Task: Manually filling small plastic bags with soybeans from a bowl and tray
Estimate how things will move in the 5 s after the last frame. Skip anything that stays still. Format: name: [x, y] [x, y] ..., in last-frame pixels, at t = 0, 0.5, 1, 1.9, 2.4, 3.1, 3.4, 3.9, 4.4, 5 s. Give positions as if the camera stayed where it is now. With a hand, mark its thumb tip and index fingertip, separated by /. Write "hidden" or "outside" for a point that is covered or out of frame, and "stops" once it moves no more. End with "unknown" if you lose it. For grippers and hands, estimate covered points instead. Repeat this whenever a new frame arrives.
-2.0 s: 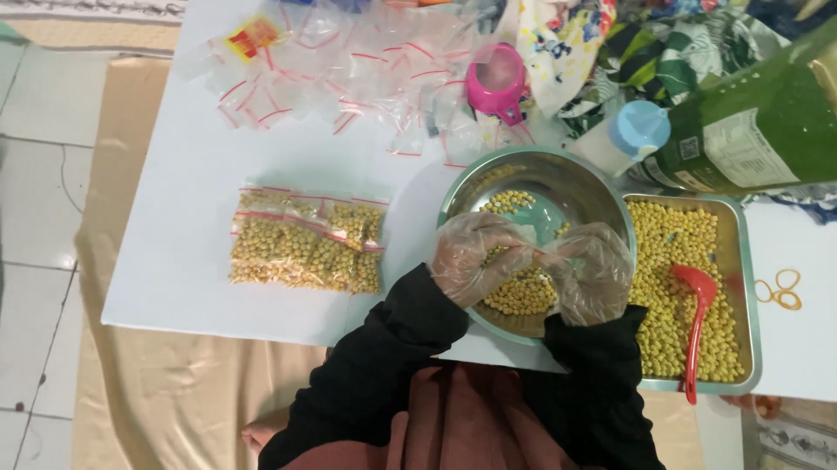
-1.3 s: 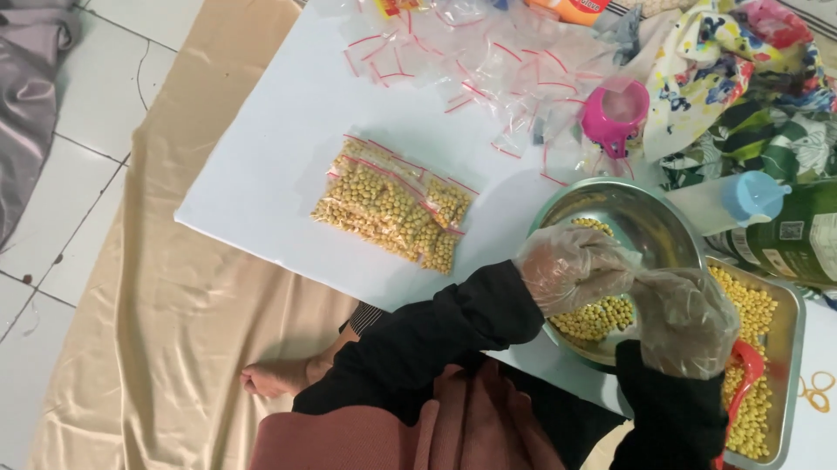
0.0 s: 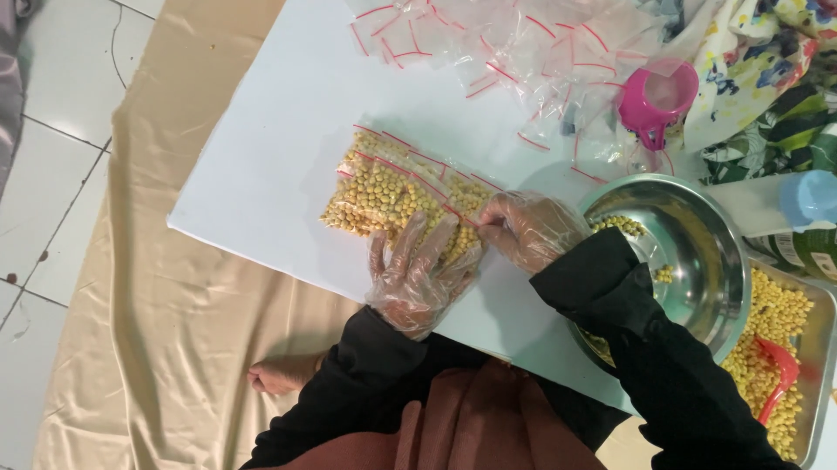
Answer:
small clear zip bag with red seal: [598, 155] [598, 155] [616, 148] [602, 145] [686, 263] [705, 317] [664, 252] [658, 250] [671, 265] [673, 280]
left hand: [476, 272]/[470, 233] [488, 275]/[499, 248] [670, 269]/[673, 194] [637, 189]/[596, 129] [718, 303]/[757, 219] [721, 393]/[750, 338] [703, 302]/[702, 251] [704, 294]/[698, 242] [707, 307]/[726, 251] [707, 324]/[726, 270]
right hand: [480, 228]/[487, 224] [510, 229]/[516, 217] [651, 152]/[661, 141] [634, 135]/[632, 131] [698, 286]/[702, 284] [746, 363]/[742, 353] [629, 317]/[642, 299] [593, 245]/[605, 224] [692, 296]/[695, 290] [701, 300]/[703, 297]

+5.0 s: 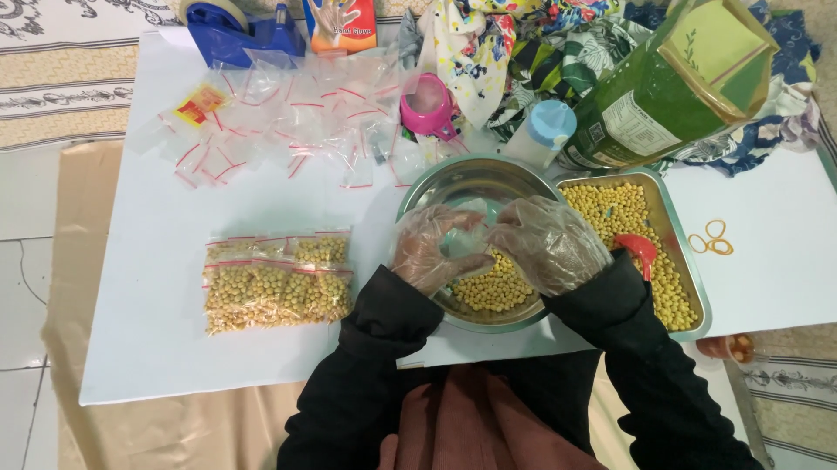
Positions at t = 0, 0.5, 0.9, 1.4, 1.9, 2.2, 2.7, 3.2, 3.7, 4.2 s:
small clear zip bag with red seal: [467, 238] [461, 236] [456, 231] [456, 230] [460, 232] [461, 236] [459, 240] [459, 233] [446, 225] [445, 223]
left hand: [493, 259]/[480, 214] [487, 247]/[475, 211] [484, 238]/[470, 204] [482, 238]/[467, 203] [482, 243]/[472, 205] [481, 245]/[473, 212] [487, 251]/[470, 222] [480, 240]/[470, 207] [472, 231]/[454, 199] [471, 229]/[455, 199]
right hand: [498, 240]/[497, 238] [505, 230]/[512, 219] [477, 253]/[484, 233] [478, 292]/[475, 251] [496, 282]/[496, 271] [508, 237]/[501, 235] [481, 229]/[471, 224] [505, 214]/[495, 204] [470, 224]/[477, 210] [483, 293]/[469, 270]

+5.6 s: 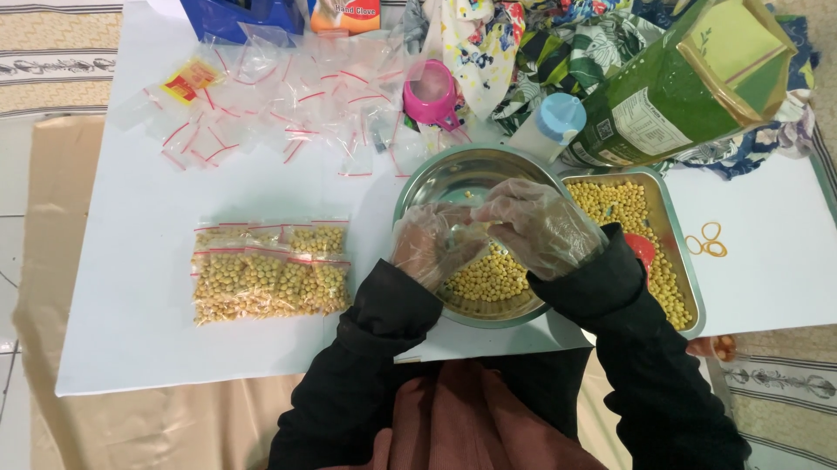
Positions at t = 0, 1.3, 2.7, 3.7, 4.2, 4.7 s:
small clear zip bag with red seal: [462, 236] [467, 227] [463, 236] [457, 216] [461, 220] [472, 236]
left hand: [489, 242]/[478, 215] [489, 238]/[478, 202] [490, 240]/[474, 203] [482, 222]/[464, 189] [485, 228]/[472, 195] [493, 239]/[482, 202]
right hand: [491, 226]/[476, 216] [492, 251]/[492, 235] [483, 222]/[481, 218] [439, 235]/[441, 225] [518, 272]/[506, 245] [508, 261]/[503, 256]

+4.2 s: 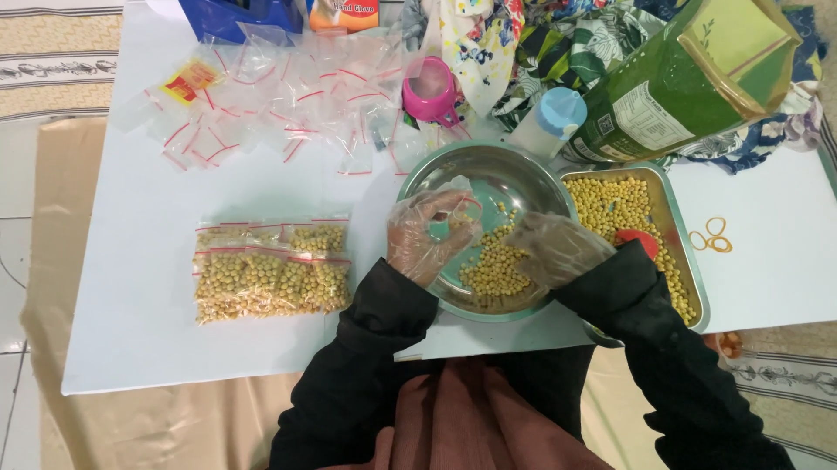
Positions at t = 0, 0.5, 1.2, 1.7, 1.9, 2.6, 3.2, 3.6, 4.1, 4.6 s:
small clear zip bag with red seal: [458, 217] [469, 233] [465, 235] [471, 234] [468, 230] [468, 228] [469, 230] [471, 229] [464, 214] [464, 214]
left hand: [482, 225]/[468, 191] [490, 235]/[479, 199] [489, 237]/[478, 218] [484, 238]/[478, 214] [486, 237]/[481, 210] [486, 238]/[480, 210] [489, 236]/[478, 215] [488, 234]/[477, 209] [481, 223]/[467, 192] [477, 223]/[468, 194]
right hand: [518, 269]/[505, 241] [507, 258]/[502, 253] [484, 220]/[479, 218] [499, 212]/[496, 213] [513, 241]/[517, 216] [501, 234]/[499, 234] [483, 213]/[475, 215] [490, 208]/[486, 214] [489, 257]/[488, 246] [492, 277]/[490, 246]

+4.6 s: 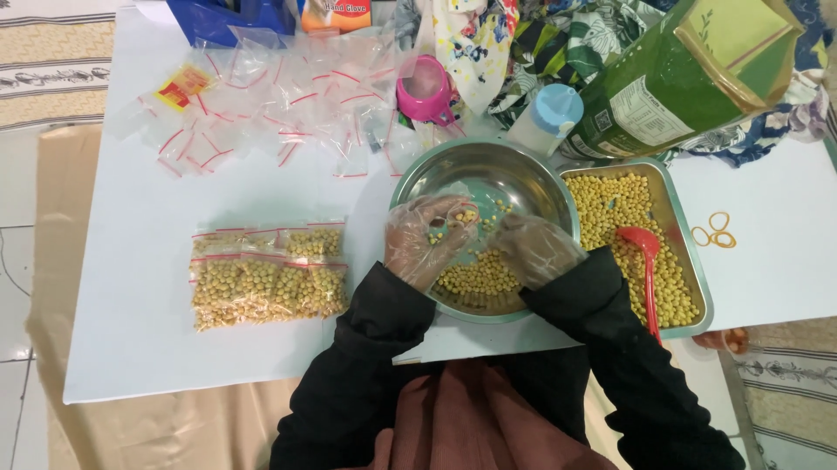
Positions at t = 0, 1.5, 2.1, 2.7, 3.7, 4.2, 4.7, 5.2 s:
small clear zip bag with red seal: [460, 218] [462, 218] [459, 217] [465, 221] [476, 226] [478, 226] [456, 214] [458, 217]
left hand: [475, 227]/[464, 197] [475, 229]/[467, 197] [481, 225]/[464, 201] [480, 230]/[471, 201] [493, 243]/[470, 179] [505, 244]/[491, 204] [482, 233]/[463, 178] [479, 227]/[473, 192]
right hand: [492, 278]/[490, 248] [508, 221]/[509, 204] [511, 285]/[508, 267] [502, 264]/[504, 260] [497, 220]/[499, 215] [498, 214]/[500, 213] [496, 233]/[517, 198] [505, 246]/[498, 242]

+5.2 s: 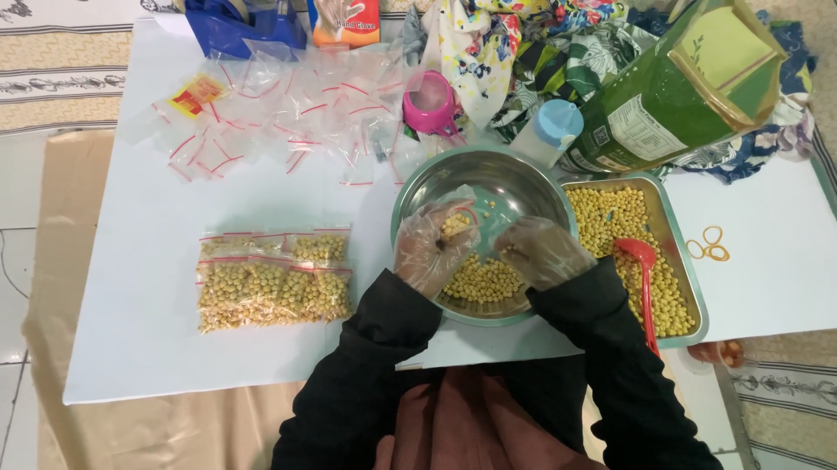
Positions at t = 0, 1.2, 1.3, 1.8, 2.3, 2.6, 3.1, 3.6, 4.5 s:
small clear zip bag with red seal: [458, 223] [465, 217] [471, 210] [473, 212] [474, 222] [474, 222] [476, 220] [480, 226] [466, 235]
left hand: [478, 233]/[473, 200] [504, 231]/[486, 196] [502, 221]/[490, 194] [483, 201]/[475, 188] [479, 215]/[473, 204] [471, 209]/[468, 202] [466, 207]/[462, 201] [475, 211]/[473, 206] [464, 196]/[467, 194]
right hand: [502, 254]/[496, 251] [480, 207]/[482, 197] [483, 201]/[482, 198] [491, 197]/[488, 201] [484, 198]/[493, 202] [479, 202]/[491, 205] [488, 200]/[497, 210] [489, 206]/[496, 217] [472, 233]/[459, 215]

